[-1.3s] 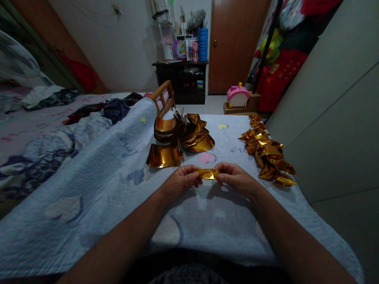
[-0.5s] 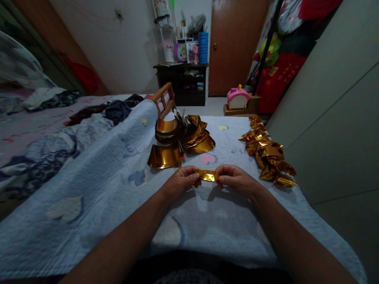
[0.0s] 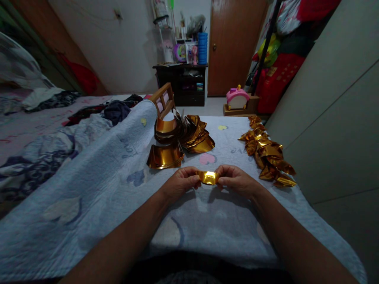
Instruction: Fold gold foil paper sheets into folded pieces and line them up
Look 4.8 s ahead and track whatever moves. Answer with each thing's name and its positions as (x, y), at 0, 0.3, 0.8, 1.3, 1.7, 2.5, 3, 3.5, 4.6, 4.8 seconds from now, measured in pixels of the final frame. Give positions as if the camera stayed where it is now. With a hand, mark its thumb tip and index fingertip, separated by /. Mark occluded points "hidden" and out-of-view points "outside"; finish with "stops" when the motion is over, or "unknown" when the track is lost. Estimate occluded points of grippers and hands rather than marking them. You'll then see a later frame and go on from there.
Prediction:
small folded gold foil piece: (208, 177) (209, 179) (209, 179) (209, 178) (209, 177) (207, 177) (208, 172) (207, 169) (256, 144) (255, 143)
left hand: (201, 178)/(202, 178) (202, 179)/(202, 179) (203, 178)/(203, 178) (202, 178)/(200, 177) (202, 177)/(201, 176) (202, 178)/(201, 169) (197, 176)/(201, 179) (195, 173)/(199, 174) (197, 175)/(198, 160) (196, 174)/(198, 161)
right hand: (217, 182)/(217, 180) (217, 182)/(218, 180) (218, 182)/(219, 180) (218, 180)/(219, 178) (218, 180)/(219, 178) (216, 180)/(217, 175) (216, 172)/(217, 170) (217, 175)/(216, 173) (243, 150)/(253, 139) (240, 152)/(250, 143)

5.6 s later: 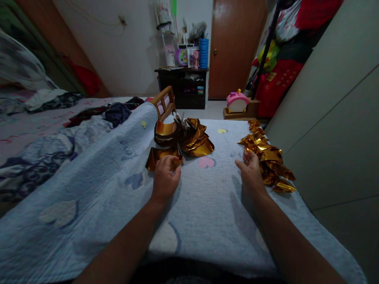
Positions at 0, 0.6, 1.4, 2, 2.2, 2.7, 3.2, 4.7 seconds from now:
gold foil sheet with white back: (163, 156) (161, 160) (163, 157) (161, 157) (161, 156) (164, 155) (213, 172) (206, 190)
left hand: (179, 166)/(180, 161) (181, 164)/(177, 154) (180, 168)/(179, 164) (173, 163)/(171, 166) (173, 162)/(170, 165) (167, 156)/(169, 162) (198, 182)/(205, 182) (199, 179)/(198, 166)
right hand: (235, 159)/(245, 149) (230, 163)/(236, 151) (228, 165)/(234, 153) (228, 166)/(233, 153) (227, 165)/(233, 154) (226, 166)/(231, 154) (219, 169)/(214, 163) (213, 201)/(200, 185)

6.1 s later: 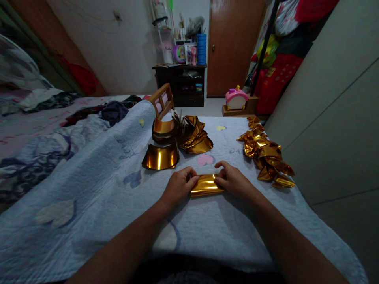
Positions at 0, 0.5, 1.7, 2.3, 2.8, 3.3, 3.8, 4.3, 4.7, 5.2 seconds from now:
left hand: (198, 177)/(197, 179) (198, 177)/(199, 176) (198, 174)/(196, 176) (198, 174)/(197, 176) (198, 174)/(197, 176) (198, 173)/(196, 177) (197, 176)/(197, 180) (195, 176)/(197, 177) (196, 179)/(201, 184) (203, 187)/(201, 182)
right hand: (217, 180)/(213, 170) (215, 177)/(214, 165) (215, 177)/(217, 181) (214, 177)/(218, 181) (214, 177)/(218, 181) (215, 175)/(218, 181) (216, 176)/(215, 179) (216, 176)/(214, 178) (216, 176)/(214, 172) (210, 179)/(209, 182)

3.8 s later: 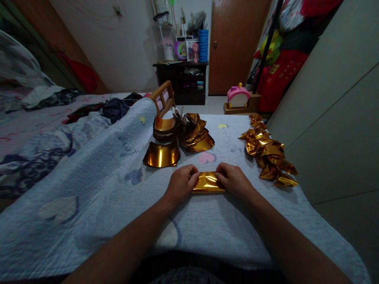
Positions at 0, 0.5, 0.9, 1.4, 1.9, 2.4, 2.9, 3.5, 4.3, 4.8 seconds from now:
gold foil sheet with white back: (208, 181) (206, 182) (207, 182) (206, 182) (204, 183) (202, 182) (207, 184) (207, 183) (205, 176) (204, 173)
left hand: (198, 174)/(198, 178) (197, 174)/(198, 175) (197, 176)/(202, 182) (204, 185)/(202, 180) (202, 191)/(202, 181) (201, 193)/(202, 180) (200, 194)/(203, 182) (200, 201)/(203, 181) (205, 190)/(205, 186) (200, 179)/(201, 181)
right hand: (217, 174)/(216, 177) (217, 174)/(216, 176) (217, 174)/(215, 170) (211, 178)/(210, 180) (209, 182)/(210, 180) (201, 189)/(208, 180) (214, 192)/(219, 176) (229, 187)/(224, 176) (211, 184)/(209, 187) (210, 176)/(211, 180)

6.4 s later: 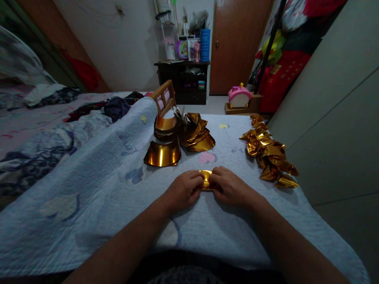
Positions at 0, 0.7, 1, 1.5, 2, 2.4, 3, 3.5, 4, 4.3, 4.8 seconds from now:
left hand: (199, 189)/(204, 189) (201, 183)/(200, 187) (200, 182)/(199, 185) (198, 181)/(197, 184) (197, 181)/(196, 183) (198, 182)/(197, 183) (202, 190)/(205, 188) (202, 193)/(209, 186) (204, 192)/(208, 187) (197, 198)/(205, 191) (193, 196)/(199, 188)
right hand: (216, 188)/(210, 188) (214, 183)/(212, 188) (215, 182)/(214, 187) (215, 181)/(215, 184) (217, 182)/(217, 183) (218, 181)/(218, 184) (217, 180)/(219, 183) (226, 182)/(222, 186) (211, 183)/(208, 184) (208, 182)/(208, 184) (204, 180)/(206, 179)

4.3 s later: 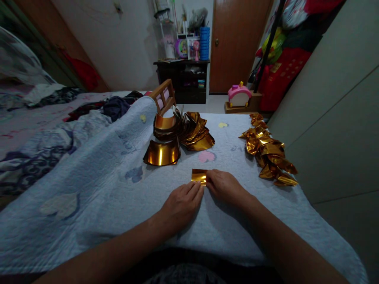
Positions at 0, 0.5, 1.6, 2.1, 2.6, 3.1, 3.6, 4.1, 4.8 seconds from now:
gold foil sheet with white back: (201, 177) (199, 176) (198, 175) (199, 176) (206, 177) (207, 178) (208, 177) (207, 174) (208, 170)
left hand: (197, 196)/(204, 190) (193, 195)/(199, 186) (192, 197)/(200, 185) (195, 197)/(202, 188) (193, 198)/(203, 187) (197, 191)/(198, 191) (205, 187)/(204, 183) (204, 177)/(204, 179) (202, 176)/(205, 176)
right hand: (208, 181)/(207, 183) (203, 179)/(205, 178) (202, 180)/(204, 180) (203, 180)/(203, 168) (215, 182)/(213, 161) (227, 180)/(218, 160) (215, 183)/(211, 182) (214, 174)/(212, 162) (212, 178)/(215, 172)

